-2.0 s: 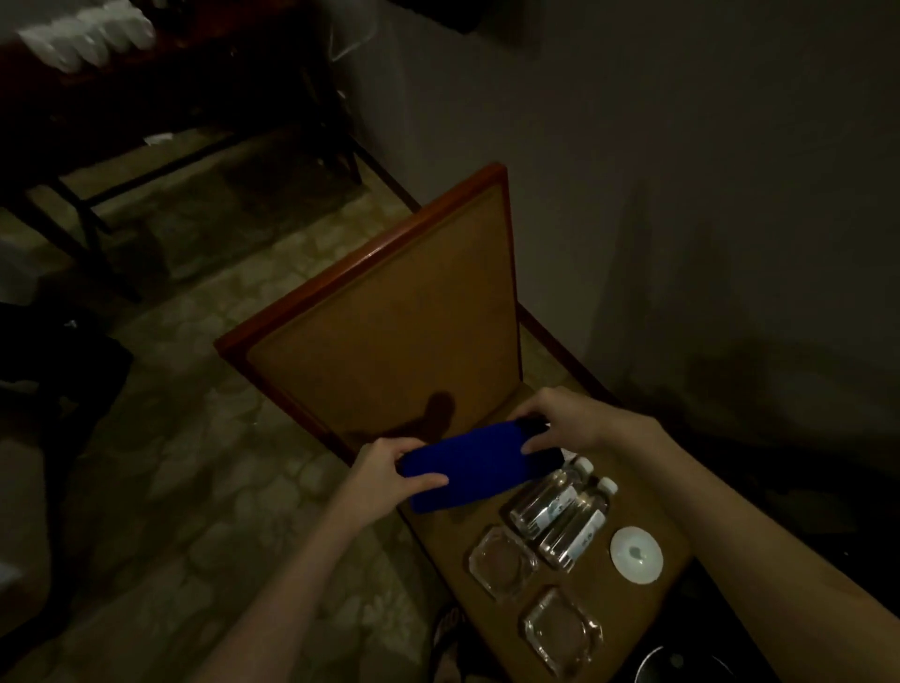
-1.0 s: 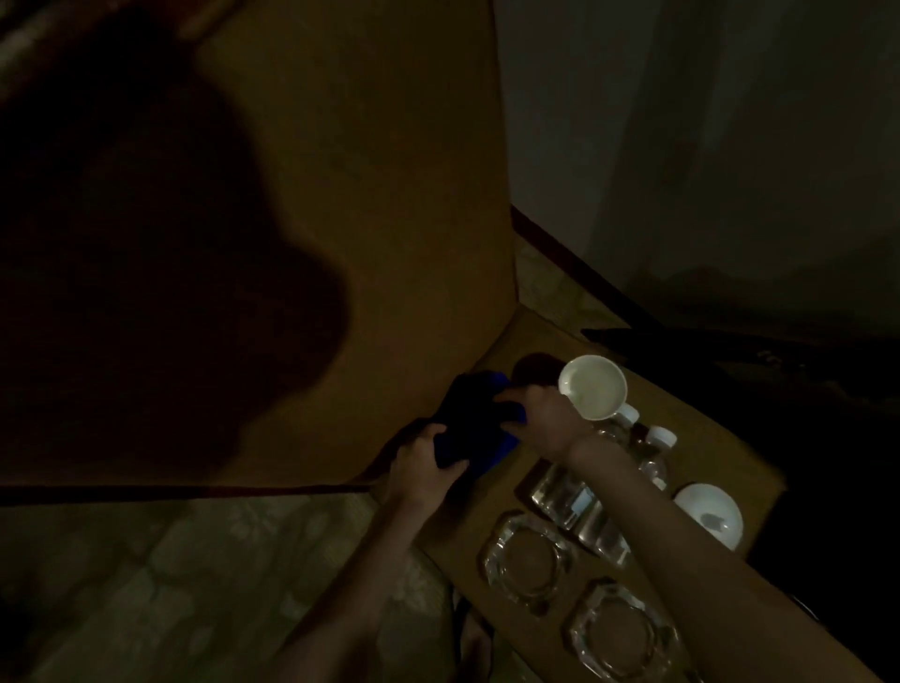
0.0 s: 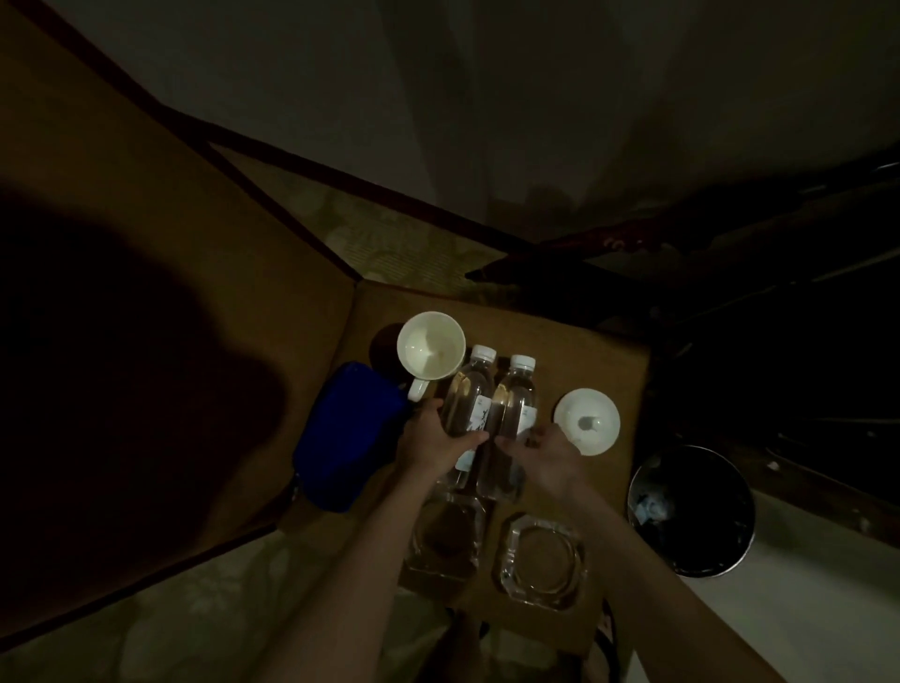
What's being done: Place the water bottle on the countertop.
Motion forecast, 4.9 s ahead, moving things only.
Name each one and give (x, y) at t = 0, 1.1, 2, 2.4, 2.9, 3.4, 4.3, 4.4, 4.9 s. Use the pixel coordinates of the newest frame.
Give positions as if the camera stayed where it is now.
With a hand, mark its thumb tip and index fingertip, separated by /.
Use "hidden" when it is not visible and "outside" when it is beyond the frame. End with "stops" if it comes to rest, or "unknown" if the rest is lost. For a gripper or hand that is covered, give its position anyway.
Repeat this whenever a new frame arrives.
clear water bottle with white cap: (467, 415) (650, 439) hidden hidden hidden hidden hidden hidden hidden
clear water bottle with white cap: (510, 427) (845, 483) hidden hidden hidden hidden hidden hidden hidden
left hand: (484, 433)/(456, 407) (711, 499)/(599, 382) unknown
right hand: (497, 435)/(514, 435) (854, 547)/(836, 439) unknown

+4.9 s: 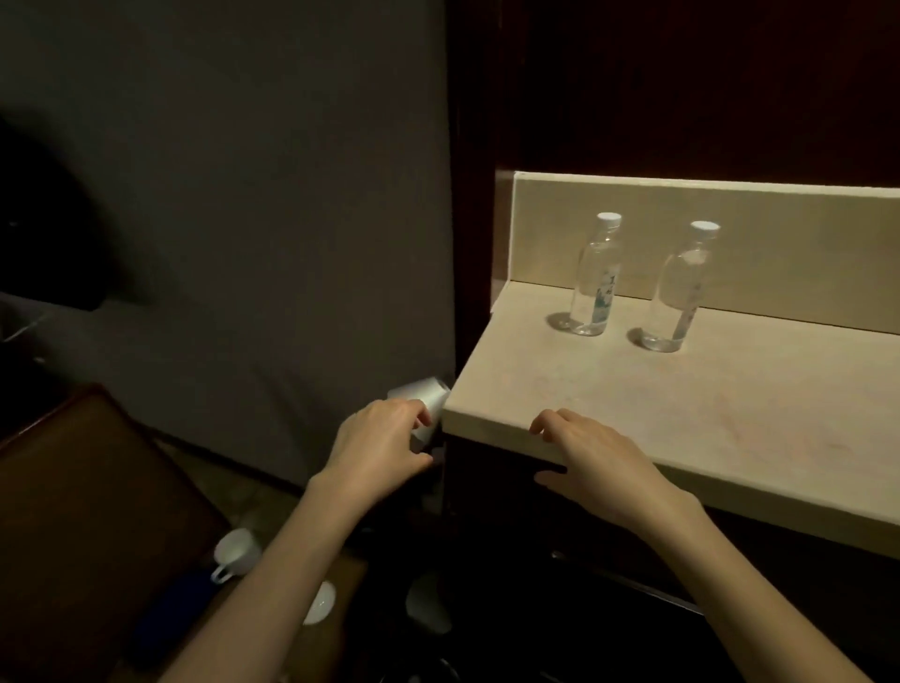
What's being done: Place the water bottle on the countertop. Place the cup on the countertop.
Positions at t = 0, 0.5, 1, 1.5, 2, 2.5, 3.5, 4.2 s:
white ceramic cup: (236, 553) (236, 553) (236, 553) (236, 553) (236, 553) (242, 551) (227, 442) (305, 405)
white ceramic cup lid: (319, 601) (319, 601) (319, 601) (319, 601) (319, 601) (313, 605) (289, 479) (370, 462)
left hand: (437, 445)/(434, 410) (214, 517)/(227, 480) (166, 536)/(181, 508) (190, 526)/(199, 502) (234, 563)/(230, 522) (250, 566)/(242, 529) (221, 466)/(251, 421) (295, 437)/(349, 369)
right hand: (530, 464)/(529, 417) (290, 519)/(296, 475) (255, 537)/(268, 502) (256, 547)/(272, 524) (285, 577)/(300, 556) (307, 593)/(309, 591) (290, 466)/(292, 464) (376, 443)/(379, 437)

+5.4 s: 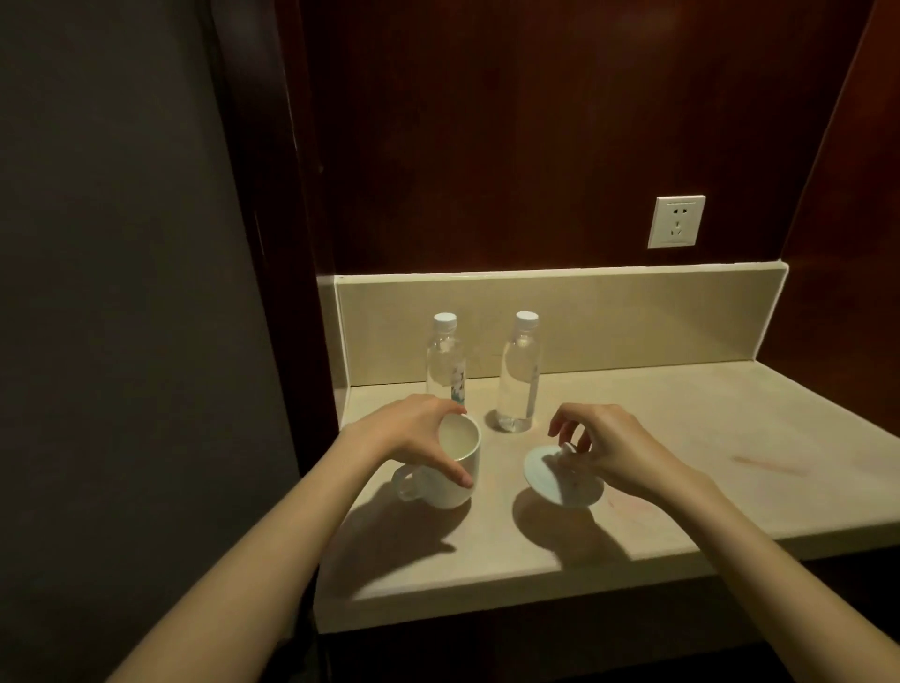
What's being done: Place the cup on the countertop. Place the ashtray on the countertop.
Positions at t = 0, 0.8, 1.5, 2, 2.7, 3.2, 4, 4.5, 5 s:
white ceramic cup: (449, 459) (476, 428) stops
white ceramic cup lid: (562, 475) (559, 448) stops
left hand: (474, 479)/(467, 406) (502, 435)/(485, 376) (421, 471)/(415, 398) outside/(120, 656) outside outside outside outside outside
right hand: (557, 456)/(551, 440) (553, 428)/(547, 424) (478, 489)/(474, 448) outside/(248, 647) outside outside outside outside outside

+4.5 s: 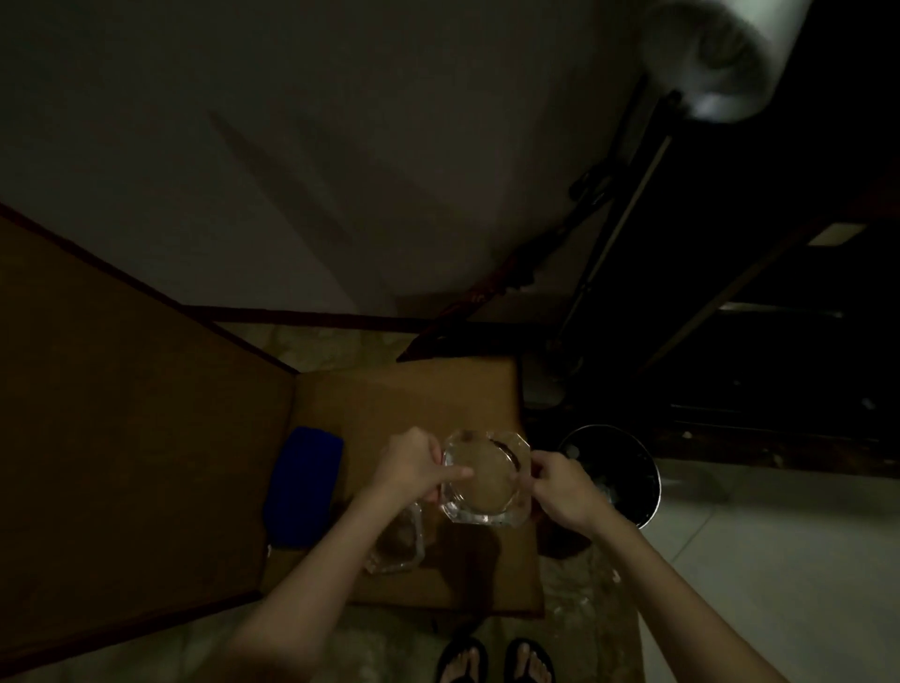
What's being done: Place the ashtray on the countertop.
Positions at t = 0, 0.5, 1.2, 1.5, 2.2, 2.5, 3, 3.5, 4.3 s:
square glass ashtray: (485, 477) (645, 350) outside outside outside outside stops
left hand: (469, 469)/(446, 471) (620, 332)/(548, 339) unknown
right hand: (510, 468)/(511, 475) (716, 344)/(735, 364) unknown

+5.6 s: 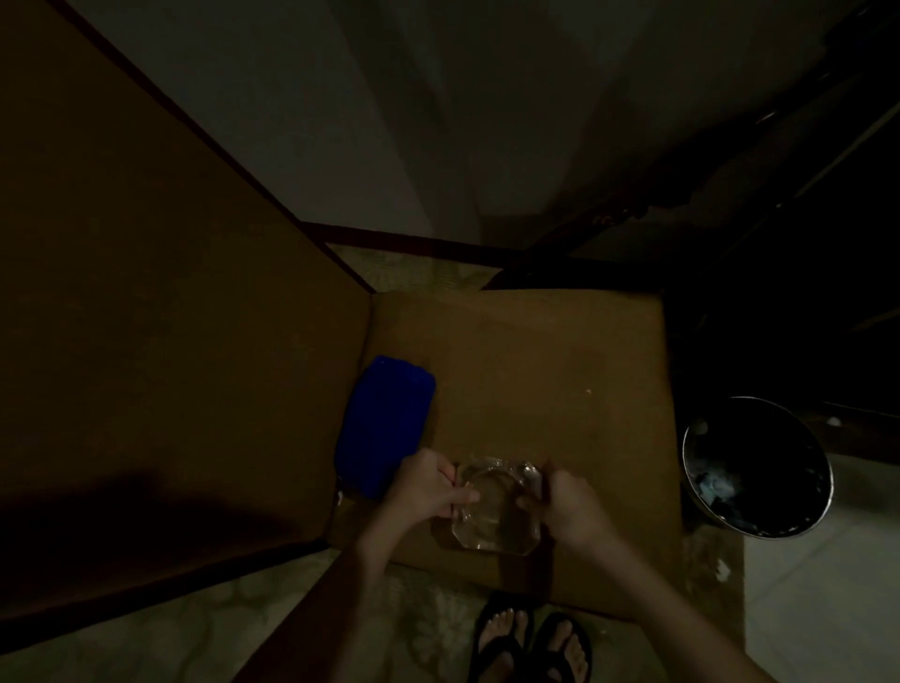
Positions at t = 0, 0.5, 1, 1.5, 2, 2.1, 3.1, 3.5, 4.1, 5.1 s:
square glass ashtray: (496, 506) (627, 340) hidden hidden hidden hidden hidden hidden hidden hidden
left hand: (473, 498)/(462, 491) (566, 295)/(512, 303) unknown
right hand: (520, 495)/(531, 490) (706, 298)/(742, 290) unknown

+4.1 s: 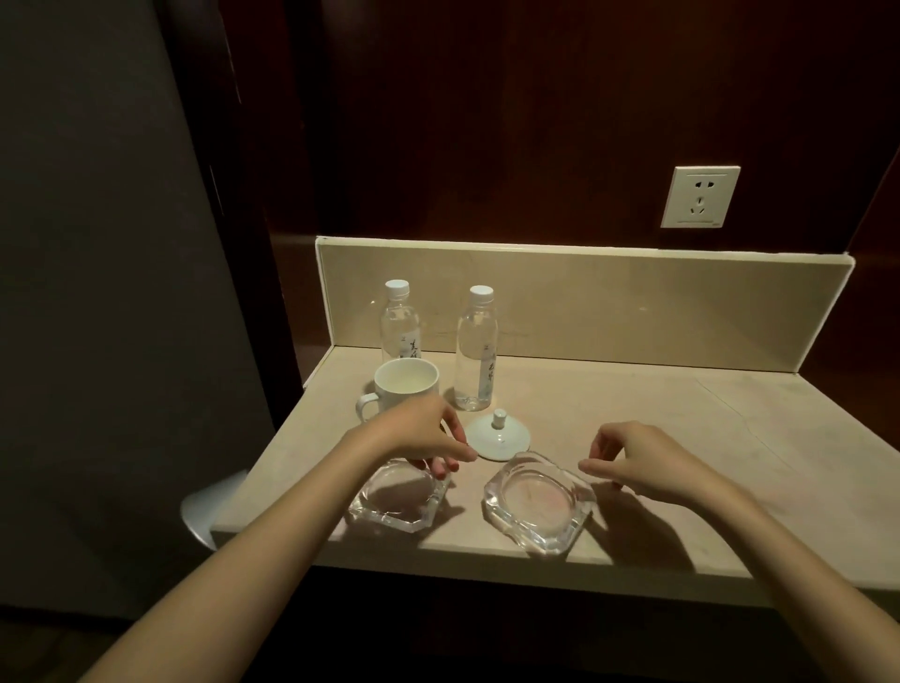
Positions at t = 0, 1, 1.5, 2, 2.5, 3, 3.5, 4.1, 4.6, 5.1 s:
clear water bottle with white cap: (401, 335) (401, 335) (401, 340) (408, 336) (547, 325) (738, 345) (766, 334) (774, 332) stops
clear water bottle with white cap: (477, 349) (477, 349) (473, 347) (490, 347) (641, 347) (830, 349) (830, 334) stops
left hand: (475, 455)/(463, 445) (378, 325)/(369, 311) (404, 329)/(411, 310) (415, 321)/(419, 304) (570, 309)/(570, 293) (762, 324)/(742, 302) (798, 319)/(773, 296) (810, 316)/(782, 292) (820, 287)/(790, 276) (807, 288)/(800, 272)
right hand: (576, 463)/(592, 463) (487, 338)/(501, 324) (471, 329)/(469, 304) (486, 333)/(488, 307) (648, 326)/(649, 302) (827, 328)/(818, 293) (819, 318)/(833, 296) (820, 314)/(819, 286) (844, 284)/(832, 278) (835, 284)/(836, 270)

